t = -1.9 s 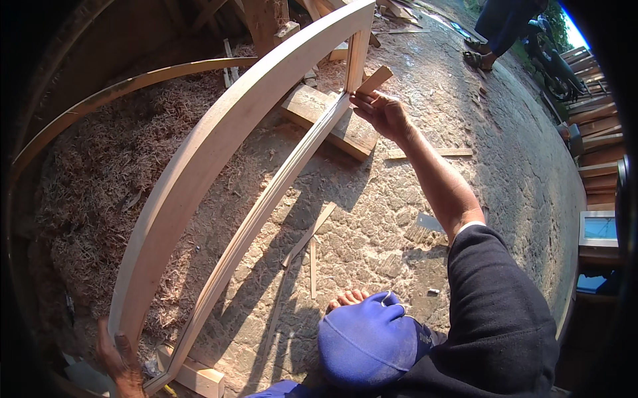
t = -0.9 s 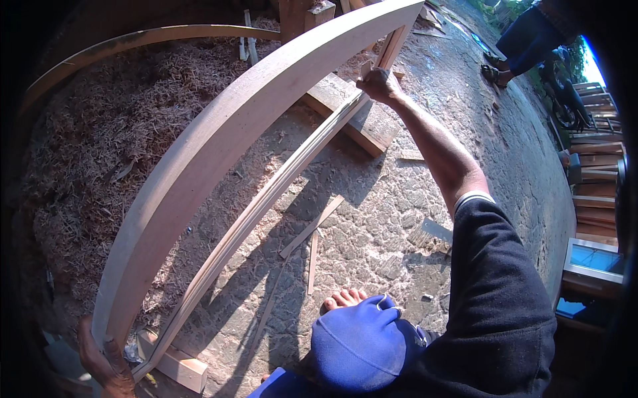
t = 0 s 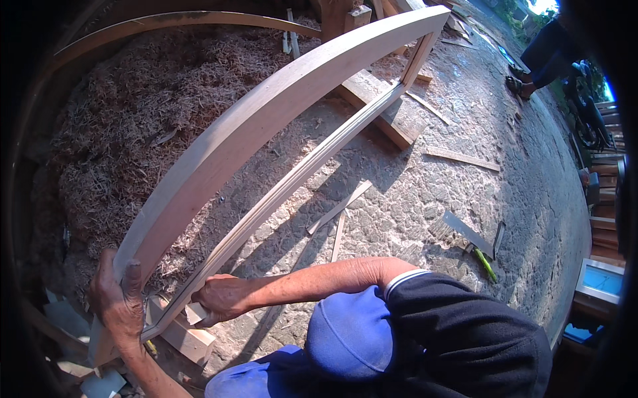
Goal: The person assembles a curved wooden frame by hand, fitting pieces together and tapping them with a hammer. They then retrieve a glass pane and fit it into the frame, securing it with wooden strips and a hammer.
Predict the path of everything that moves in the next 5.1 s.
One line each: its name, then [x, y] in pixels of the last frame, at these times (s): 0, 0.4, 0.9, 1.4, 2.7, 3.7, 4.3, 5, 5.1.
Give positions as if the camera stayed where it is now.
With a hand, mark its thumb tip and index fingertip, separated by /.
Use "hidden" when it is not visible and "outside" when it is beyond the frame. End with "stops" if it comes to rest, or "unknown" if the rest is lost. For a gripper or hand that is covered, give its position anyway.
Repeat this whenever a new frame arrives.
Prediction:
arched wooden frame: [254, 114] [217, 159] [189, 185] [256, 110] [227, 50] [218, 99] [136, 192] stops
short flat wooden strip: [197, 312] [258, 182] [211, 239] [252, 188] [366, 43] [149, 244] [116, 308] [113, 300] [109, 305]
left hand: [135, 261]/[120, 258] [147, 256]/[128, 255] [152, 253]/[129, 252] [130, 248]/[120, 251] [94, 206]/[88, 201] [120, 200]/[105, 192] [143, 193]/[126, 188] stops
right hand: [194, 314]/[193, 293] [248, 196]/[251, 199] [211, 256]/[209, 249] [250, 203]/[246, 196] [376, 23]/[370, 23] [148, 246]/[152, 242] [121, 312]/[119, 309] [114, 309]/[107, 304] [112, 313]/[105, 309]

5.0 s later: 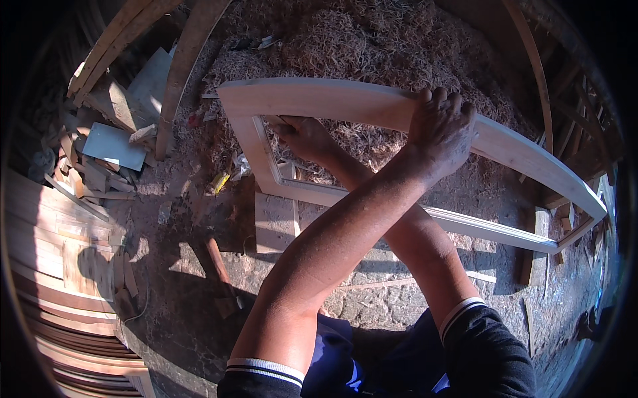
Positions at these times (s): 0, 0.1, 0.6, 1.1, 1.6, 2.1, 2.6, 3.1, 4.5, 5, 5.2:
arched wooden frame: [469, 129] [470, 131] [523, 150] [532, 158] [527, 154] [493, 143] [483, 139] [480, 138] stops
short flat wooden strip: [281, 125] [276, 123] [442, 275] [436, 393] [561, 352] [494, 220] [304, 144] [282, 129] [273, 128] stops
left hand: [473, 134]/[462, 114] [472, 135]/[463, 114] [449, 119]/[444, 95] [438, 116]/[434, 92] [439, 120]/[433, 93] [453, 137]/[448, 106] [465, 140]/[458, 112] stops
right hand: [273, 130]/[267, 119] [271, 130]/[265, 119] [459, 271]/[455, 265] [446, 393]/[445, 389] [564, 347]/[561, 348] [494, 223]/[487, 228] [300, 147]/[305, 153] [283, 138]/[281, 133] [277, 136]/[275, 131] [275, 135]/[274, 127] [276, 137]/[277, 133]

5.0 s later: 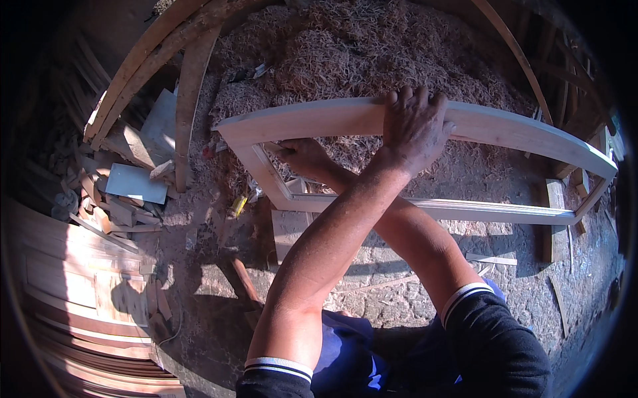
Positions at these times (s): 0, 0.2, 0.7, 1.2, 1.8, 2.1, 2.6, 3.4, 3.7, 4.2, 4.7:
arched wooden frame: [459, 121] [459, 121] [460, 121] [461, 122] [458, 121] [509, 128] [524, 132] [533, 144] [539, 160] [541, 152] [483, 163]
short flat wooden strip: [277, 149] [275, 151] [275, 149] [277, 147] [295, 146] [422, 152] [562, 172] [573, 235] [551, 259] [499, 308] hidden
left hand: [451, 127]/[438, 102] [450, 127]/[438, 101] [448, 127]/[437, 102] [447, 127]/[437, 102] [445, 128]/[435, 100] [438, 126]/[424, 95] [434, 126]/[412, 94] [417, 144]/[402, 108] [451, 169]/[427, 133] [455, 161]/[435, 121] [356, 169]/[322, 130]
right hand: [279, 155]/[277, 149] [279, 157]/[280, 153] [275, 155]/[277, 153] [278, 155]/[275, 147] [296, 155]/[291, 145] [385, 152]/[378, 143] [533, 162]/[524, 156] [557, 227]/[552, 225] [530, 260]/[530, 251] [492, 312]/[499, 302] [479, 296]/[479, 287]

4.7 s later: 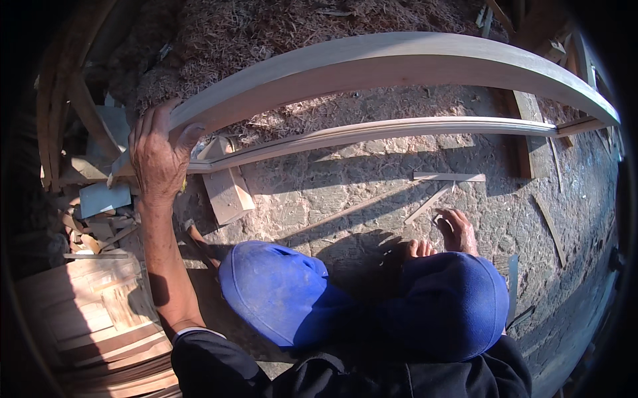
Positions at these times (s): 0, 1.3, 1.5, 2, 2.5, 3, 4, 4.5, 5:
arched wooden frame: [384, 62] [183, 122] [177, 123] [230, 107] [273, 94] [252, 85] [225, 92] [253, 78] [263, 63]
hatchet with wooden handle: [205, 251] [205, 251] [205, 251] [239, 259] [240, 266] [236, 212] [232, 200] [237, 197] [239, 191]
left hand: [205, 125]/[174, 101] [131, 155]/[131, 139] [130, 156]/[131, 139] [125, 163]/[127, 147] [113, 177]/[131, 148] [120, 168]/[142, 151] [115, 165]/[136, 147] [126, 162]/[148, 146] [132, 155]/[150, 136]
right hand: [441, 222]/[439, 211] [237, 277]/[233, 274] [242, 282]/[237, 277] [250, 286]/[248, 283] [264, 282]/[265, 272] [252, 220]/[255, 204] [249, 201]/[244, 181] [244, 205]/[256, 198] [252, 194]/[251, 176]

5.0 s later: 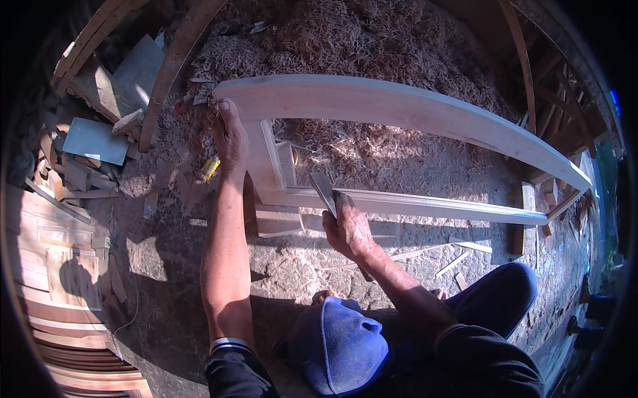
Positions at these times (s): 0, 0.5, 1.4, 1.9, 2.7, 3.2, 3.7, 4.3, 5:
arched wooden frame: [424, 109] [416, 105] [425, 117] [433, 122] [463, 157] [540, 178] [567, 195] [567, 202] [570, 197]
hatchet with wooden handle: [331, 207] [308, 216] [307, 203] [308, 203] [425, 234] [465, 267] [485, 284] [517, 252] [523, 242]
left hand: [223, 99]/[237, 96] [222, 103]/[220, 92] [214, 106]/[222, 96] [212, 108]/[217, 101] [189, 119]/[180, 101] [500, 182]/[504, 145] [552, 199]/[557, 187] [564, 217]/[559, 197] [567, 210]/[564, 190]
right hand: [326, 214]/[331, 196] [309, 230]/[317, 205] [314, 219]/[320, 204] [319, 221]/[322, 207] [429, 237]/[426, 225] [451, 274]/[451, 268] [476, 279]/[474, 282] [512, 247]/[511, 251] [517, 239]/[521, 239]

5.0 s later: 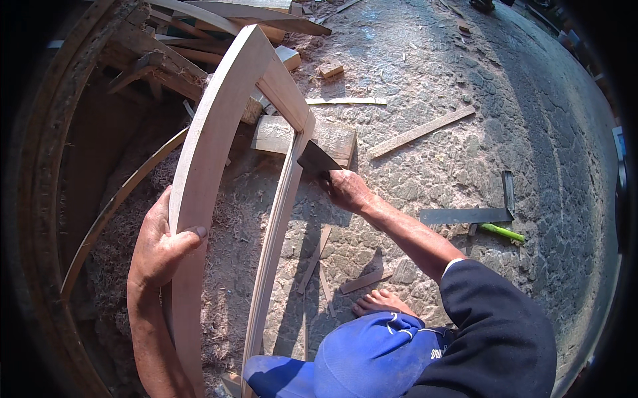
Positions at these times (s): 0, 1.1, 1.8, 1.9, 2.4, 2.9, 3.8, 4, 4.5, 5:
arched wooden frame: [196, 184] [195, 212] [191, 332] [192, 339] [187, 347] [178, 371] [213, 280] [215, 269] [184, 339] [189, 316]
hatchet with wooden handle: [325, 167] [332, 205] [274, 337] [268, 354] [266, 397] outside [310, 346] [311, 331] [248, 388] [248, 388]
left hand: [203, 235]/[197, 182] [203, 245]/[196, 187] outside outside outside outside outside outside outside [265, 322]/[282, 302]
right hand: [318, 181]/[322, 167] [320, 220]/[323, 209] [283, 344]/[266, 340] [274, 357]/[257, 355] outside/[263, 394] outside/[256, 396] [309, 341]/[299, 337] [311, 327]/[300, 323] [199, 361]/[172, 354] [207, 355]/[185, 333]

